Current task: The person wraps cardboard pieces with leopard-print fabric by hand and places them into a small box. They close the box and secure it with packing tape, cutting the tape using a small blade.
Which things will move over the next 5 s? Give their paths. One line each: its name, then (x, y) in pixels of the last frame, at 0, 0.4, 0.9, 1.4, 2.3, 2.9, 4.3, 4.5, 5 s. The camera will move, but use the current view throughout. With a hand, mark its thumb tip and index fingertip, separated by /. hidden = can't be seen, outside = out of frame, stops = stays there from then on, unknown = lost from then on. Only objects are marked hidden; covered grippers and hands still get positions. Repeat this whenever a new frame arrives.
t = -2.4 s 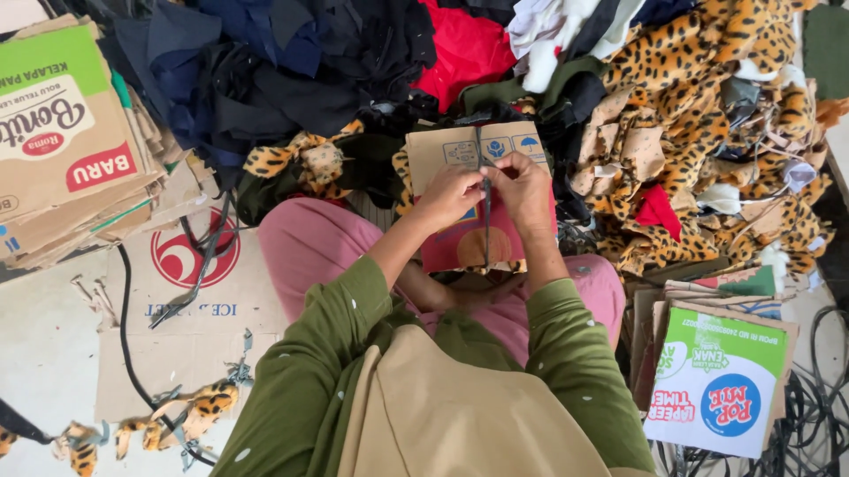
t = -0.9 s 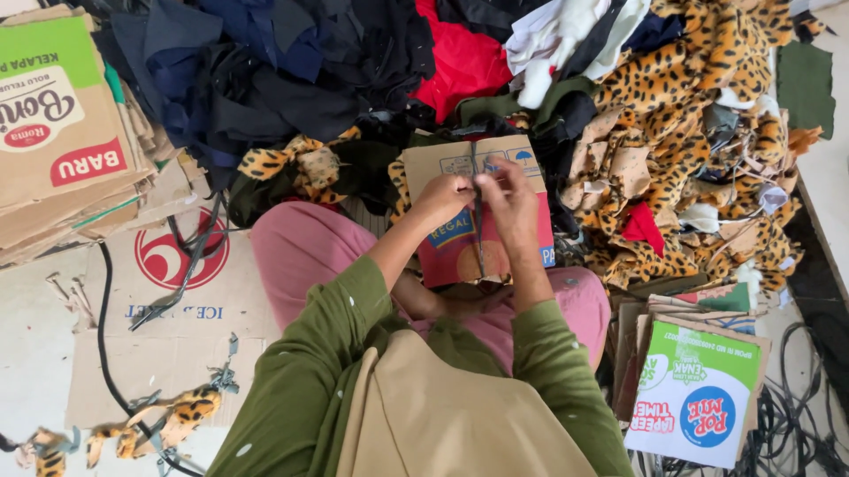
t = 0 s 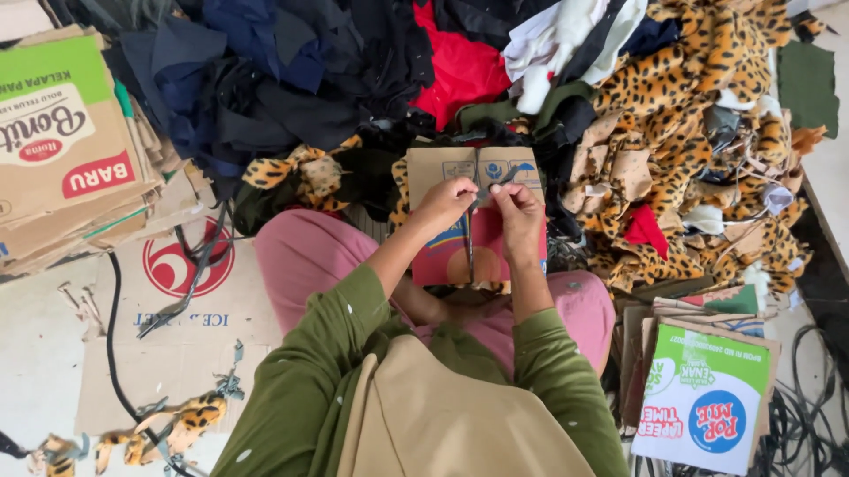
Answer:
black plastic strap: (475, 203) (474, 212) (477, 205) (476, 221) (477, 207) (477, 218) (479, 219) (475, 221) (482, 217)
left hand: (474, 193)/(479, 188) (477, 194)/(481, 189) (474, 203)/(476, 199) (472, 212)/(483, 201) (479, 207)/(475, 208) (483, 203)/(480, 202) stops
right hand: (492, 186)/(497, 191) (466, 220)/(471, 217) (484, 206)/(495, 204) (473, 220)/(473, 215) (482, 206)/(483, 202) (491, 258)/(487, 255) (493, 248)/(492, 236) (475, 254)/(471, 247) (485, 250)/(486, 242)

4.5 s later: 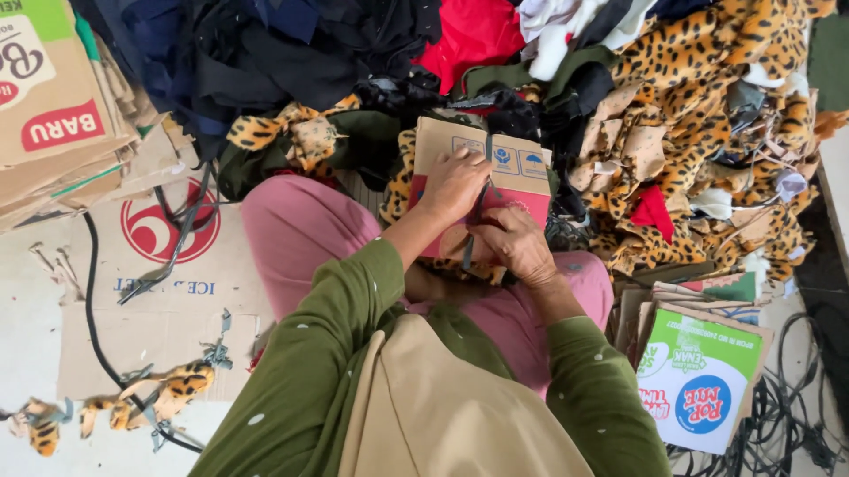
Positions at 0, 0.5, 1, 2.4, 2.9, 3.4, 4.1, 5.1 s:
black plastic strap: (480, 196) (487, 192) (484, 178) (483, 183) (486, 182) (496, 188) (483, 185) (487, 194)
left hand: (486, 176)/(487, 175) (489, 176)/(487, 176) (476, 177)/(480, 175) (480, 171)/(492, 171) (482, 172)/(488, 171) (498, 176)/(502, 174) (484, 170)/(494, 171) (496, 177)/(499, 187)
right hand: (478, 231)/(474, 223) (488, 227)/(490, 218) (517, 148)/(527, 136) (484, 195)/(487, 188) (480, 196)/(489, 191) (515, 202)/(516, 213) (484, 188)/(493, 182) (486, 225)/(486, 226)

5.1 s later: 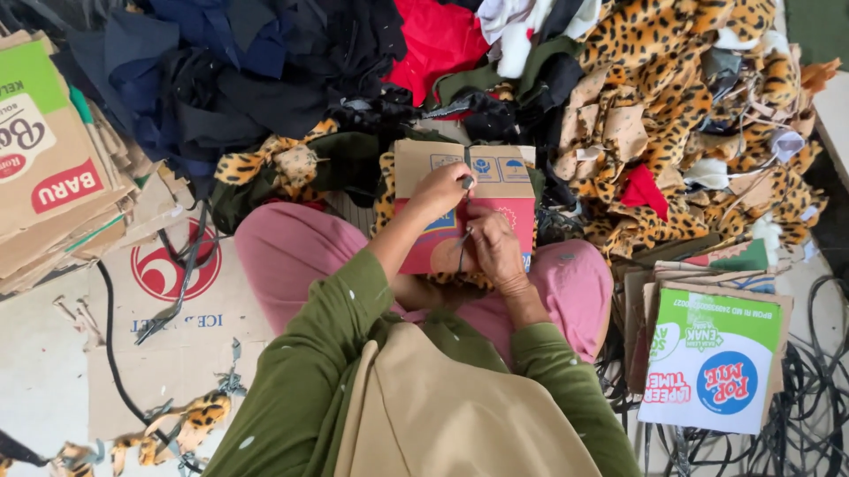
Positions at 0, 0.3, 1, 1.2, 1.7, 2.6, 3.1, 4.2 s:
left hand: (473, 178)/(478, 188) (460, 183)/(461, 177) (467, 196)/(469, 193) (465, 205)/(466, 201) (475, 195)/(473, 192) (463, 192)/(457, 194) (461, 196)/(452, 187) (447, 187)/(443, 182)
right hand: (470, 226)/(470, 227) (470, 222)/(469, 219) (470, 227)/(471, 226) (472, 227)/(474, 227) (479, 217)/(478, 216) (462, 204)/(464, 200) (467, 194)/(470, 194) (572, 225)/(570, 217)

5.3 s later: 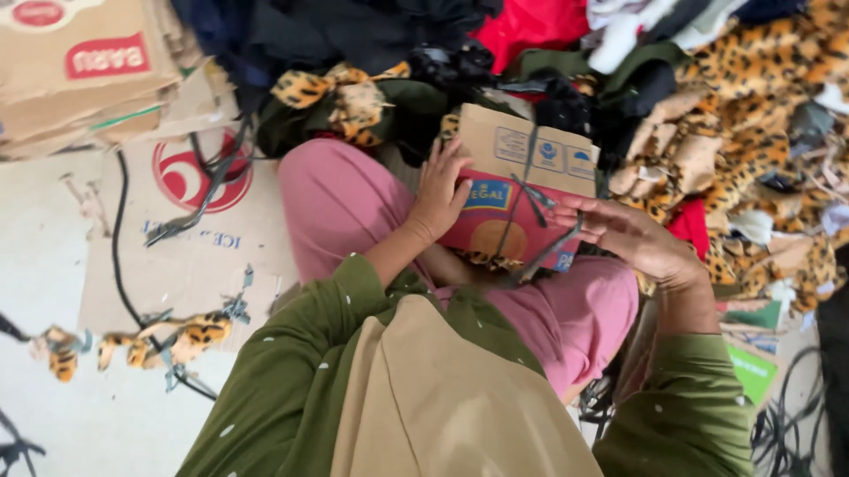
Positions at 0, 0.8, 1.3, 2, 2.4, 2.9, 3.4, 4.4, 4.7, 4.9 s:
red and brown cardboard bundle with leopard fabric: (517, 188) (518, 186) (518, 189) (520, 190) (525, 182) (520, 176) (513, 173) (513, 181) (499, 185) (491, 187)
black plastic strap: (521, 184) (520, 182) (522, 186) (524, 188) (533, 180) (528, 181) (530, 171) (525, 175) (512, 178) (505, 182)
black plastic strap: (550, 249) (503, 167) (508, 154) (518, 155) (502, 137) (427, 94) (515, 101) (529, 118) (496, 97) (505, 102)
left hand: (470, 181)/(473, 163) (426, 152)/(422, 162) (443, 138)/(441, 132) (455, 137)/(446, 126) (449, 163)/(449, 139) (441, 122)/(453, 126) (508, 137)/(516, 149) (520, 137)/(522, 140) (495, 124)/(491, 134) (495, 118)/(485, 124)
right hand: (587, 234)/(560, 204) (494, 166)/(501, 166) (499, 159)/(500, 158) (508, 158)/(501, 157) (509, 146)/(515, 141) (511, 128)/(519, 130) (559, 97)/(551, 92) (611, 145)/(608, 134) (553, 128)/(553, 129) (554, 142)/(560, 145)

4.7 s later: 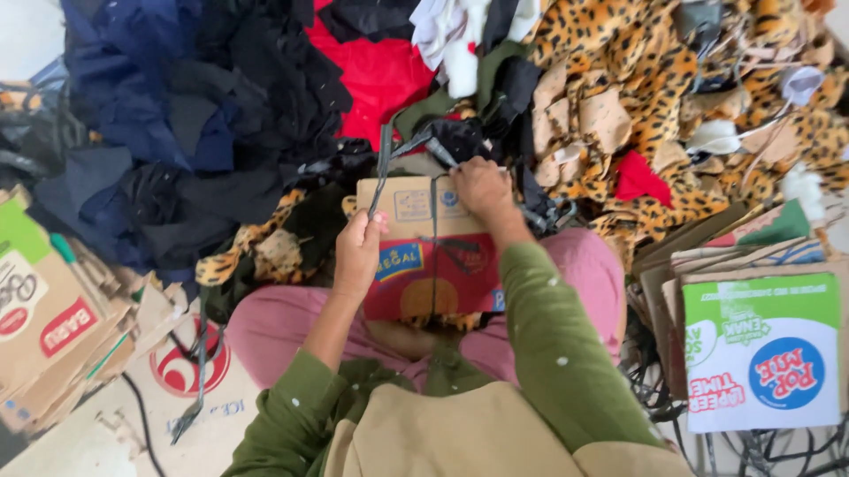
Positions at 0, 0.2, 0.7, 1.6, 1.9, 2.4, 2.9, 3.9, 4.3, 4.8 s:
red and brown cardboard bundle with leopard fabric: (434, 246) (428, 253) (429, 250) (427, 241) (427, 241) (427, 241) (427, 241) (436, 221) (422, 230) (425, 226)
black plastic strap: (435, 240) (431, 247) (437, 249) (424, 249) (424, 249) (424, 249) (424, 249) (450, 220) (421, 234) (429, 228)
black plastic strap: (379, 183) (391, 181) (373, 179) (390, 233) (387, 214) (417, 231) (428, 223) (454, 212) (426, 222) (429, 218)
left hand: (379, 216)/(385, 223) (381, 207)/(380, 213) (368, 213)/(379, 212) (426, 249)/(419, 243) (421, 246)/(419, 258) (427, 233)/(432, 227) (423, 235)/(433, 232) (426, 258)/(422, 271) (394, 236)/(403, 252) (402, 227)/(408, 248)
right hand: (454, 171)/(460, 168) (461, 184)/(471, 180) (472, 196)/(452, 205) (382, 247)/(386, 237) (375, 227)/(386, 221) (441, 249)/(431, 225) (442, 208)/(450, 214) (476, 147)/(473, 153) (428, 195)/(440, 192) (444, 189)/(456, 191)

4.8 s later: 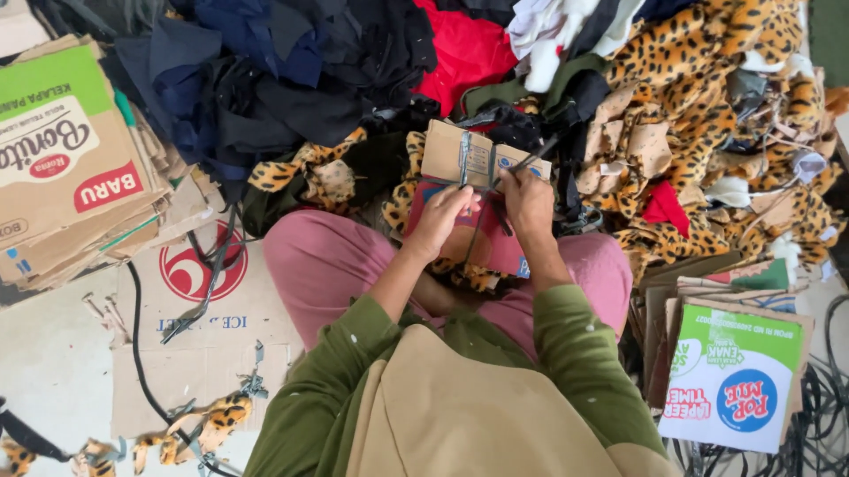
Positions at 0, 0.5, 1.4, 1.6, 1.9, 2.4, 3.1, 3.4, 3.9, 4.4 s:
red and brown cardboard bundle with leopard fabric: (479, 199) (478, 184) (482, 223) (477, 231) stops
black plastic strap: (486, 200) (487, 179) (485, 217) (489, 220) (493, 226) (487, 218) (487, 225) stops
black plastic strap: (486, 192) (485, 166) (503, 209) (505, 206) (506, 207) (483, 206) (479, 206) (482, 205) (484, 208) (492, 207)
left hand: (470, 189)/(468, 210) (472, 196)/(474, 209) (431, 181)/(431, 203) (472, 213)/(470, 239) (490, 231)/(478, 248) (446, 195)/(444, 216) (479, 207)/(478, 206) (483, 208)/(477, 209) (480, 209)/(483, 207) (478, 217)/(479, 210)
right hand: (501, 172)/(508, 178) (496, 149)/(506, 143) (531, 197)/(525, 208) (514, 189)/(522, 199) (515, 187)/(520, 188) (499, 193)/(499, 213) (473, 209)/(480, 206) (472, 216)/(479, 213) (487, 215)/(486, 207) (498, 210)/(511, 219)

